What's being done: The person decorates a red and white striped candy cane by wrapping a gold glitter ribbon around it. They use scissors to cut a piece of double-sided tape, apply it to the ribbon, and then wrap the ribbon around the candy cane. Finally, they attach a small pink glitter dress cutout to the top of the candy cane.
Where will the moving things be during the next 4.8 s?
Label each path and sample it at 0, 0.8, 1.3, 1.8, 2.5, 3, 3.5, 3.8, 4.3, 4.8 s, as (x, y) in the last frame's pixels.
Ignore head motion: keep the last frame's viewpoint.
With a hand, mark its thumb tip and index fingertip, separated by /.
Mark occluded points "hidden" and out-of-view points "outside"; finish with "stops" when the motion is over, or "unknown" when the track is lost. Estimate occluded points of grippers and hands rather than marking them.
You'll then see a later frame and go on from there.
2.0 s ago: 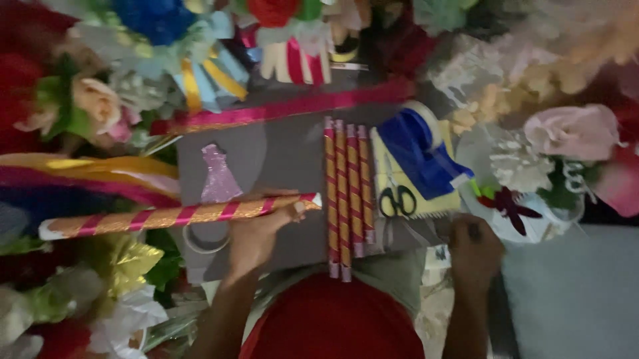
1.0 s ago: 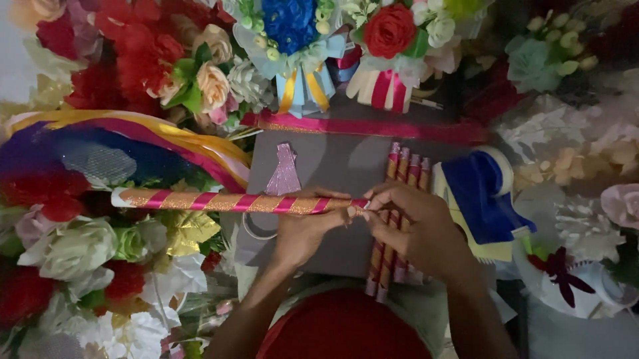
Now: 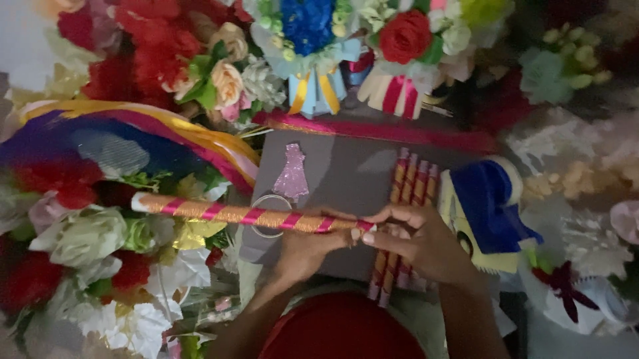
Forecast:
gold glitter stick with pink spiral ribbon: (254, 216) (260, 312) (267, 291) (264, 279) (268, 262) (325, 211) (343, 215) (342, 219) (327, 216) (325, 228)
pink glitter strip: hidden hidden hidden (289, 162) (320, 179) (358, 198) (371, 210) (373, 215) (361, 205) (364, 218)
left hand: (365, 244)/(353, 231) (300, 232)/(337, 236) (277, 236)/(301, 235) (273, 225)/(298, 225) (290, 203)/(297, 200) (346, 214)/(347, 204) (355, 221)/(367, 215) (362, 216)/(367, 219) (355, 214)/(332, 236) (356, 224)/(353, 233)
right hand: (364, 238)/(364, 227) (354, 242)/(348, 238) (292, 159)/(292, 152) (291, 160)/(289, 150) (318, 181)/(322, 174) (360, 197)/(361, 186) (370, 207)/(372, 196) (373, 211)/(373, 202) (449, 258)/(447, 254) (511, 277)/(498, 281)

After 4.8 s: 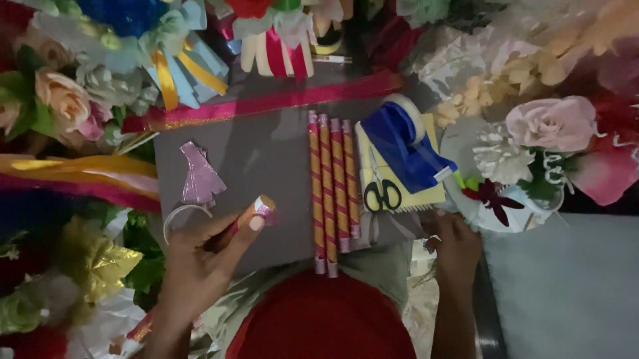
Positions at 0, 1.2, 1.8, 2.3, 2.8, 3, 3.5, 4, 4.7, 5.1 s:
gold glitter stick with pink spiral ribbon: (222, 239) (146, 291) (142, 288) (153, 287) (144, 284) (147, 284) (191, 236) (193, 260) (207, 265) (216, 252)
pink glitter strip: (265, 211) (250, 219) (247, 219) (257, 208) (242, 196) (246, 195) (213, 174) (212, 173) (217, 172) (230, 165)
left hand: (255, 223)/(260, 231) (240, 233)/(230, 261) (237, 234)/(246, 243) (242, 228)/(241, 227) (226, 218)/(210, 257) (233, 207)/(211, 255) (199, 171)/(204, 211) (198, 171)/(211, 206) (205, 172)/(247, 200) (216, 169)/(242, 206)
right hand: (439, 211)/(430, 218) (252, 224)/(253, 223) (250, 222)/(260, 224) (255, 213)/(259, 209) (238, 207)/(235, 201) (244, 208)/(241, 198) (228, 181)/(237, 191) (215, 173)/(231, 186) (220, 176)/(220, 173) (228, 174)/(240, 177)

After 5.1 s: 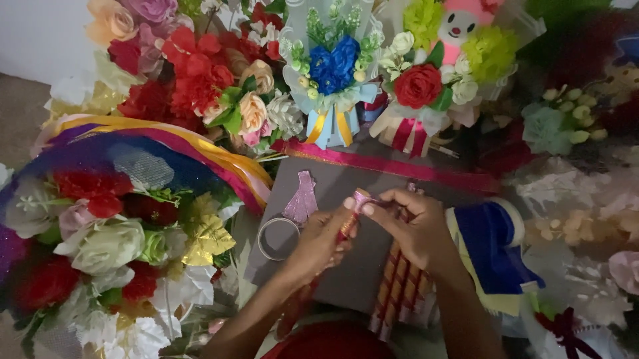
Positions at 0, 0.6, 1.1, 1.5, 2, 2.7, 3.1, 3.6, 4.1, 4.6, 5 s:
gold glitter stick with pink spiral ribbon: (319, 264) (321, 266) (323, 269) (327, 273) (323, 269) (324, 272) (326, 271) (328, 269) (330, 270) (325, 278) (333, 286)
pink glitter strip: (362, 201) (357, 204) (361, 207) (366, 209) (363, 203) (358, 209) (363, 209) (362, 205) (361, 207) (360, 216) (374, 221)
left hand: (349, 200)/(352, 237) (344, 196)/(347, 240) (347, 198)/(349, 241) (351, 199)/(361, 250) (352, 195)/(353, 238) (344, 197)/(343, 244) (347, 201)/(346, 247) (352, 199)/(358, 240) (351, 198)/(354, 241) (348, 201)/(348, 248) (368, 232)/(373, 254)
right hand: (365, 208)/(368, 213) (367, 208)/(367, 219) (373, 209)/(371, 219) (366, 211)/(366, 204) (370, 211)/(371, 208) (364, 210)/(370, 223) (363, 214)/(357, 204) (363, 214)/(373, 210) (366, 212)/(370, 217) (357, 218)/(356, 204) (375, 226)/(370, 220)

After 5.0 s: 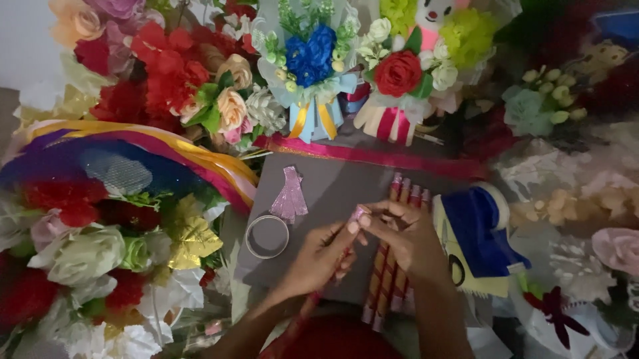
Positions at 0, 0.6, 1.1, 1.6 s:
gold glitter stick with pink spiral ribbon: (321, 281) (321, 278) (334, 286) (329, 286)
pink glitter strip: (359, 213) (352, 217) (366, 229) (365, 220)
left hand: (354, 225)/(361, 247) (346, 223)/(348, 250) (360, 232)/(359, 261) (360, 233)/(358, 254)
right hand: (361, 218)/(356, 212) (468, 307)/(461, 312) (495, 297)/(487, 297) (502, 306)/(498, 301)

